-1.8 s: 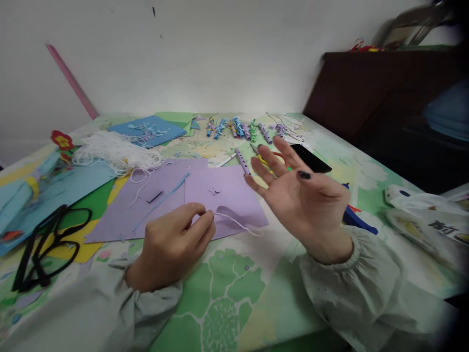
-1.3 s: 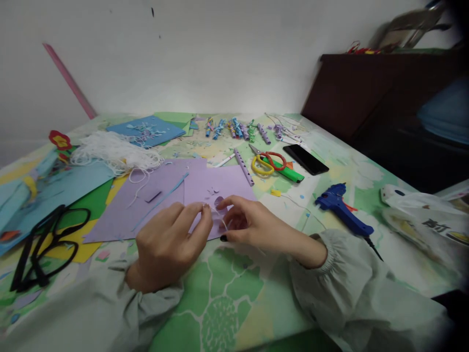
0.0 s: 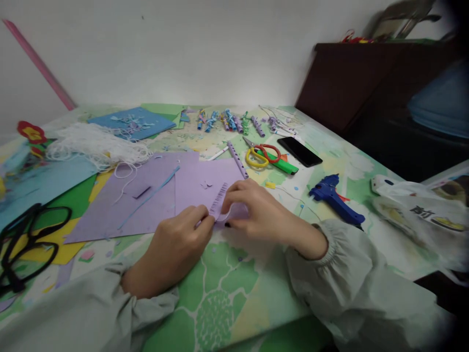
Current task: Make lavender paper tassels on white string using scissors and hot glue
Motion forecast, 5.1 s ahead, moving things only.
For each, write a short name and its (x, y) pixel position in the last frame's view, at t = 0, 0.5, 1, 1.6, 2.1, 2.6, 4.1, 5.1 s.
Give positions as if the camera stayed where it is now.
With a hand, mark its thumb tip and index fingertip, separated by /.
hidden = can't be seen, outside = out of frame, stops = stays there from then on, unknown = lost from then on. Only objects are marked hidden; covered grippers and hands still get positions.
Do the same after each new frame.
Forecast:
fringed lavender paper strip: (221, 206) (219, 202) (214, 204) (213, 204) (211, 203) (212, 202) (217, 203) (210, 203)
left hand: (208, 224)/(210, 227) (210, 224)/(211, 227) (211, 223)/(213, 224) (213, 225)/(215, 230) (214, 225)/(215, 232) (217, 221)/(217, 223) (211, 210)/(212, 211) (207, 211)/(214, 210)
right hand: (233, 215)/(227, 211) (220, 220)/(216, 225) (222, 220)/(215, 225) (224, 222)/(215, 227) (229, 220)/(217, 225) (229, 212)/(217, 211) (220, 209)/(210, 213) (221, 211)/(210, 214)

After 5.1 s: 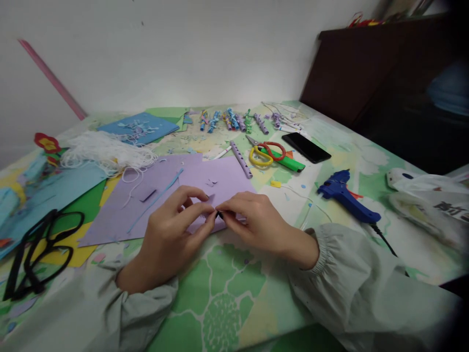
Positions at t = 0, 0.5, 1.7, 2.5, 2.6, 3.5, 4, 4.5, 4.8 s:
fringed lavender paper strip: (213, 205) (219, 216) (221, 214) (223, 220) (222, 220) stops
short white string: hidden hidden hidden (237, 226) (236, 226) (223, 210) stops
left hand: (210, 213)/(217, 212) (214, 215)/(216, 220) (216, 217)/(223, 217) (218, 217)/(223, 221) (218, 217)/(223, 222) (216, 213)/(221, 217) (215, 215)/(218, 219) (217, 217)/(223, 219) (217, 220)/(225, 218)
right hand: (224, 213)/(213, 216) (228, 215)/(221, 218) (225, 211)/(225, 219) (225, 216)/(228, 215) (223, 218)/(227, 215) (221, 213)/(226, 213) (224, 215)/(226, 216) stops

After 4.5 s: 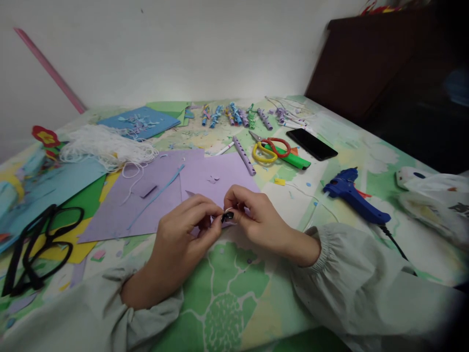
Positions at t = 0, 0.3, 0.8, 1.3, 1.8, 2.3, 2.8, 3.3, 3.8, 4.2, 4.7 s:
left hand: (220, 215)/(226, 218) (219, 218)/(228, 216) (221, 219)/(225, 225) (218, 218)/(225, 223) (217, 217)/(223, 222) (220, 217)/(227, 221) (219, 218)/(225, 224) (218, 220)/(224, 228) (220, 215)/(227, 218) stops

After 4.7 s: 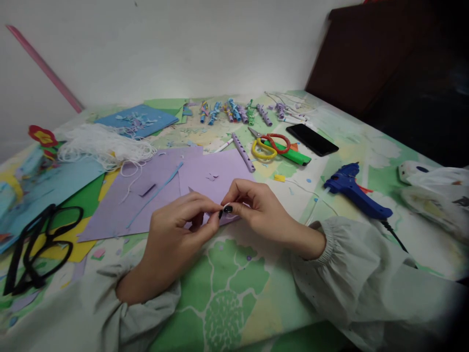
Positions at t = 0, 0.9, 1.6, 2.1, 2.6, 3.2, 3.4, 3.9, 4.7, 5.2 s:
fringed lavender paper strip: (221, 210) (223, 213) (225, 212) (224, 213) (226, 218) (225, 217) (223, 207) (218, 201) (220, 205) (221, 206)
short white string: hidden hidden (230, 208) (230, 216) (236, 227) (236, 227) (233, 222) (227, 216) (222, 203) (221, 205)
left hand: (216, 212)/(223, 214) (217, 215)/(222, 218) (221, 215)/(224, 219) (222, 215)/(226, 215) (228, 221)/(235, 221) (229, 221)/(233, 222) (224, 212)/(227, 212) (215, 203)/(219, 202) (217, 208)/(220, 210) (218, 206)/(219, 213)
right hand: (227, 206)/(227, 209) (234, 211)/(229, 214) (230, 208)/(223, 210) (229, 208)/(219, 210) (230, 211)/(225, 218) (231, 213)/(226, 218) (225, 210)/(224, 205) (219, 205)/(220, 208) (228, 206)/(226, 212) (226, 208)/(225, 214)

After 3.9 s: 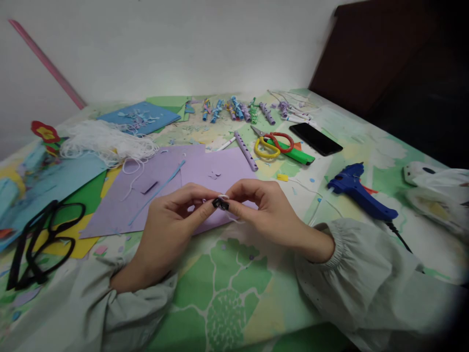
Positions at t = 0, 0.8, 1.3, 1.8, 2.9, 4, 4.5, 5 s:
short white string: (230, 215) (225, 201) (225, 203) (222, 205) (225, 205) (227, 200) stops
left hand: (219, 202)/(223, 201) (220, 207)/(223, 209) (221, 205)/(222, 212) (222, 207)/(224, 212) (226, 208)/(226, 216) (225, 206)/(224, 212) (223, 208)/(220, 210) (220, 206)/(218, 208)
right hand: (223, 204)/(224, 207) (232, 205)/(229, 211) (229, 207)/(229, 213) (229, 208)/(226, 212) (231, 206)/(230, 215) (228, 205)/(224, 208) stops

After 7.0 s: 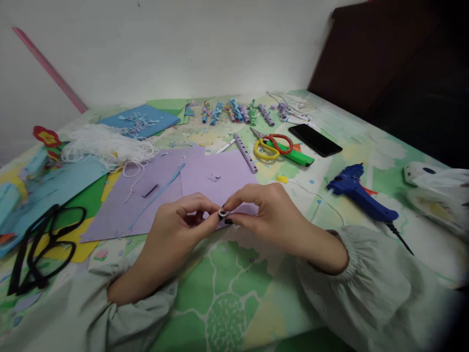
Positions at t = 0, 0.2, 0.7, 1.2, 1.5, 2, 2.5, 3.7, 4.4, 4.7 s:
fringed lavender paper strip: (222, 212) (221, 213) (221, 213) (216, 211) (210, 207) (223, 210) (222, 210) (220, 208) stops
short white string: (224, 215) (229, 221) (222, 215) (227, 216) (228, 201) (225, 210) (223, 206) (220, 203) stops
left hand: (221, 213)/(224, 218) (220, 212)/(223, 219) (217, 215)/(219, 219) (209, 208)/(210, 211) (205, 204)/(205, 208) (214, 211)/(219, 216) (215, 212)/(220, 217) (215, 209)/(219, 210) (215, 211)/(219, 211) (219, 208)/(220, 212)
right hand: (230, 212)/(226, 215) (235, 204)/(225, 200) (230, 220)/(214, 214) (233, 226)/(223, 208) (248, 197)/(240, 186) (234, 209)/(228, 205) (226, 213)/(230, 209) (228, 211)/(226, 214) (227, 209)/(225, 216) (225, 206)/(227, 217)

